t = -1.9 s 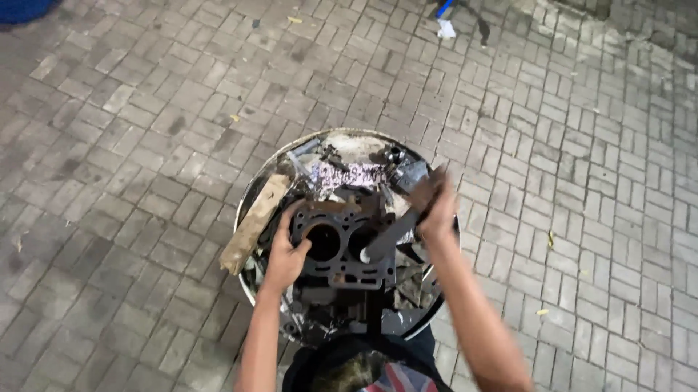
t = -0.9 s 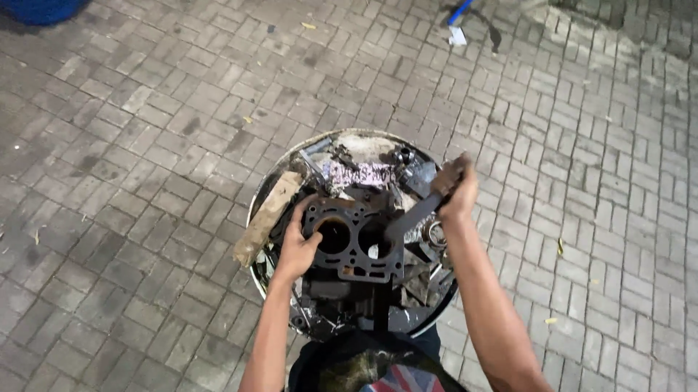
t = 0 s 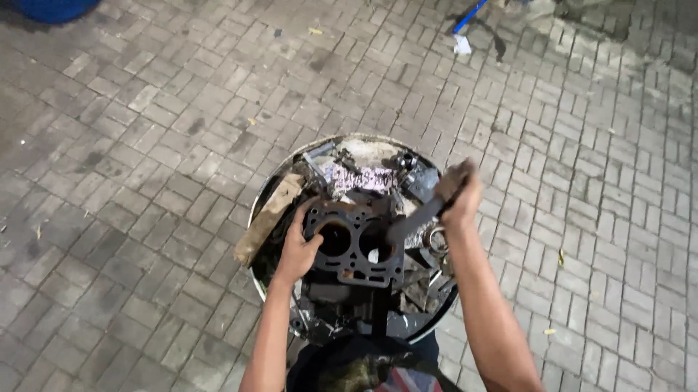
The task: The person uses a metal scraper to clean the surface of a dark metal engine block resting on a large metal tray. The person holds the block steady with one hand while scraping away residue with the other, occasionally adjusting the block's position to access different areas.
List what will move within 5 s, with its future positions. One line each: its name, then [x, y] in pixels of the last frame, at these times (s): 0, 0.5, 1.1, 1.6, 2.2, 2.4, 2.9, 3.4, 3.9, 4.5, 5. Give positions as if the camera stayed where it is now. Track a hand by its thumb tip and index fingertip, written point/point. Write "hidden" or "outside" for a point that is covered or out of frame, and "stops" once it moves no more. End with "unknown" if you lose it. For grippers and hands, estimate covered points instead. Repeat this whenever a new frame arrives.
long dark metal scraper: [426, 212] [405, 237] [406, 238] [421, 229] [436, 223] [439, 221] [412, 235] [424, 223] [415, 236] [411, 237] [410, 231]
right hand: [462, 161]/[457, 178] [442, 175]/[442, 194] [447, 181]/[446, 203] [463, 177]/[462, 195] [479, 175]/[473, 190] [482, 178]/[473, 191] [461, 184]/[453, 194] [468, 180]/[460, 192] [460, 184]/[454, 197] [463, 187]/[455, 202] [462, 180]/[455, 193]

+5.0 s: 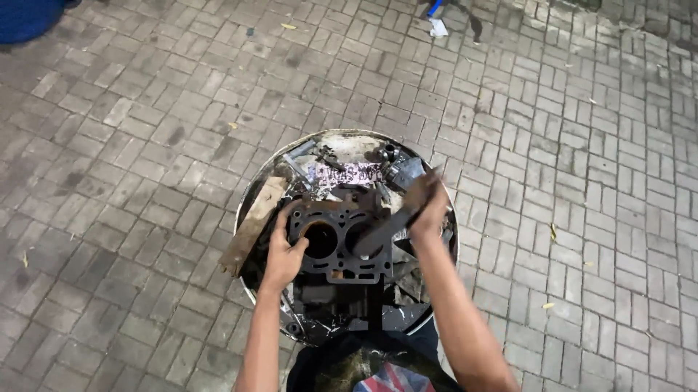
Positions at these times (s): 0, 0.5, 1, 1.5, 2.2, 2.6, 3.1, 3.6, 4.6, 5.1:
long dark metal scraper: [395, 223] [420, 212] [404, 233] [404, 237] [434, 271] [442, 237] [408, 232] [393, 233] [417, 237] [394, 229]
left hand: [303, 240]/[300, 199] [301, 240]/[299, 198] [301, 241]/[299, 200] [301, 241]/[298, 200] [304, 239]/[296, 202] [302, 241]/[298, 201] [302, 239]/[299, 200] [304, 237]/[297, 198] [312, 238]/[295, 231] [304, 235]/[296, 230]
right hand: [441, 167]/[435, 180] [461, 173]/[456, 187] [461, 191]/[452, 204] [468, 209]/[450, 211] [460, 293]/[460, 273] [453, 254]/[447, 240] [421, 240]/[416, 223] [412, 241]/[408, 225] [435, 247]/[406, 235] [423, 232]/[398, 227]

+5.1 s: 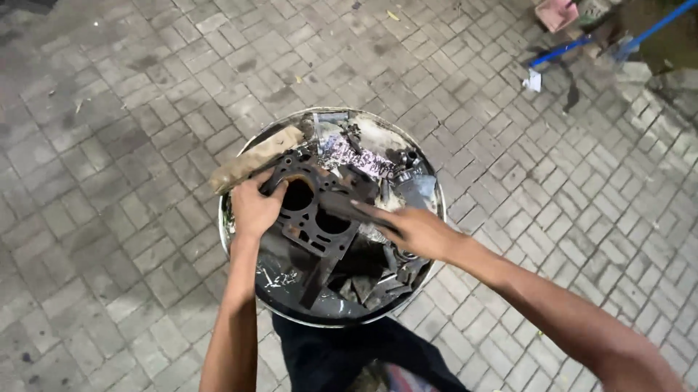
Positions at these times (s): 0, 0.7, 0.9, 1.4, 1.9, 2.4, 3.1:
long dark metal scraper: [362, 215] [387, 218] [350, 209] [377, 210] [373, 212] [356, 207] [358, 206]
right hand: [387, 231]/[367, 214] [403, 233]/[381, 220] [372, 222]/[353, 216] [398, 229]/[380, 221] [392, 229]/[372, 215] [377, 226]/[353, 209] [381, 226]/[359, 211]

